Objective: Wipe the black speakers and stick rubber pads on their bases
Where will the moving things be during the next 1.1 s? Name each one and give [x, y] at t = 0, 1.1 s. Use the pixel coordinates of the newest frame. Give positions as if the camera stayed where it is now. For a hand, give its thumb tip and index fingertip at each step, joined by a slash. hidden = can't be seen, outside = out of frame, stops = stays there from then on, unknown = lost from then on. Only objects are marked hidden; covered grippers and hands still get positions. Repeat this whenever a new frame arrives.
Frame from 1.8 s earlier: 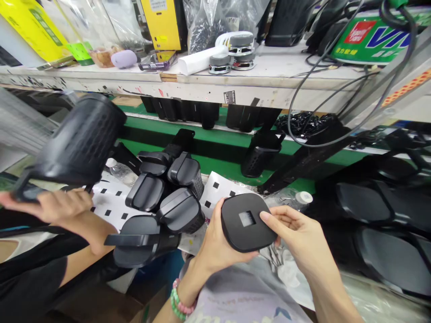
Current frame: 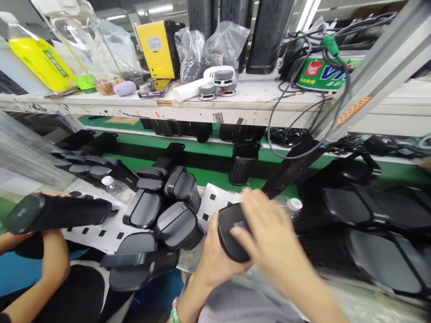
black speaker with handle: [236, 233] [254, 267]
white backing sheet with small black squares: [215, 202] [232, 215]
left hand: [250, 261]/[217, 212] [233, 220]/[219, 206]
right hand: [244, 222]/[247, 197] [272, 290]/[253, 248]

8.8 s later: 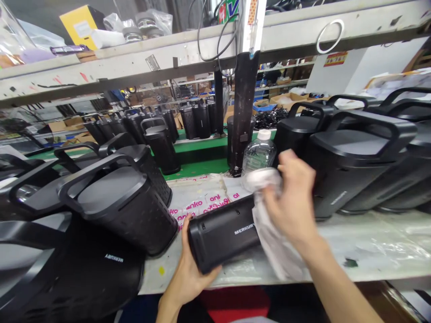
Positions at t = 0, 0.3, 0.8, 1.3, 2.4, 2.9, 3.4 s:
black speaker with handle: [230, 233] [233, 228] [231, 230] [238, 240] [255, 256] [227, 231] [220, 240]
white wiping cloth: [273, 224] [226, 224] [268, 230] [293, 235] [340, 297] [305, 242] [248, 260]
left hand: [219, 262]/[185, 219] [206, 257]/[183, 222] [217, 278]/[179, 223] [214, 285]/[194, 238] [223, 283]/[188, 233] [204, 265]/[174, 227] [209, 271]/[174, 228]
right hand: [273, 188]/[275, 165] [227, 230]/[225, 205] [269, 192]/[267, 187] [293, 204]/[289, 197] [335, 224]/[333, 236] [296, 209]/[296, 216] [250, 234]/[242, 206]

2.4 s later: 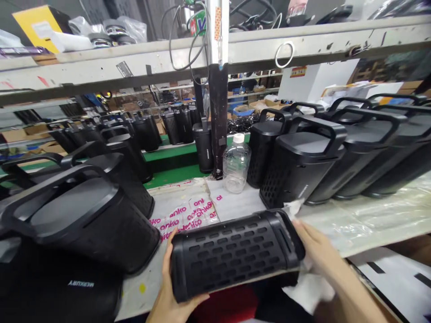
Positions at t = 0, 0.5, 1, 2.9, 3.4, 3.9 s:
black speaker with handle: [234, 253] [208, 233] [203, 242] [218, 224] [194, 224] [204, 214]
white wiping cloth: [306, 278] [277, 233] [224, 258] [273, 234] [267, 244] [267, 244]
left hand: [205, 286]/[168, 240] [186, 271]/[154, 236] [192, 276]/[154, 237] [218, 252]/[185, 213] [194, 247]/[182, 206] [192, 218]/[189, 200]
right hand: [300, 213]/[300, 224] [269, 203]/[270, 210] [227, 232]/[220, 206] [252, 191]/[247, 189] [215, 250]/[213, 190] [210, 214]/[214, 176]

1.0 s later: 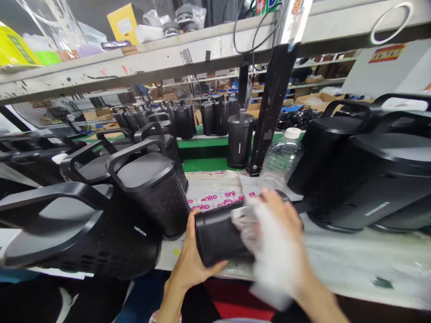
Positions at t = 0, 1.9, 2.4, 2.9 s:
black speaker with handle: [236, 231] [256, 218] [235, 211] [244, 205]
white wiping cloth: [269, 251] [329, 246] [329, 253] [329, 253]
left hand: [222, 258]/[192, 213] [255, 245]/[220, 200] [237, 231]/[220, 193] [233, 205]/[227, 188]
right hand: [270, 228]/[263, 201] [303, 194]/[295, 191] [260, 240]/[255, 184] [257, 205]/[259, 170]

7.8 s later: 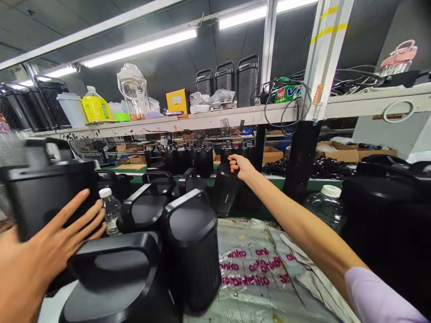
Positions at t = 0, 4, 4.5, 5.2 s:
black speaker with handle: [226, 187] [256, 222] stops

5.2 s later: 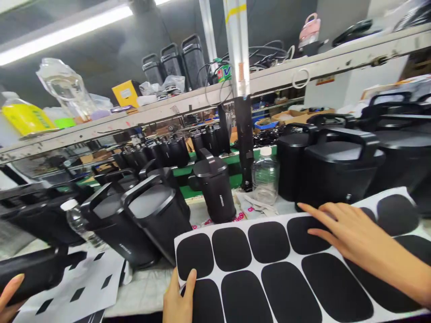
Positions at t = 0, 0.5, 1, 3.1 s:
white wiping cloth: [259, 206] [259, 206] [268, 209] [248, 231]
sheet of black rubber pads: [296, 265] [302, 267] [326, 267] [303, 266]
left hand: [194, 265]/[189, 259] [213, 259]/[214, 254] [218, 254]/[218, 249] [224, 258]/[227, 247]
right hand: [310, 227]/[299, 206] [340, 233]/[328, 224] [275, 206]/[269, 207] [273, 205]/[262, 184]

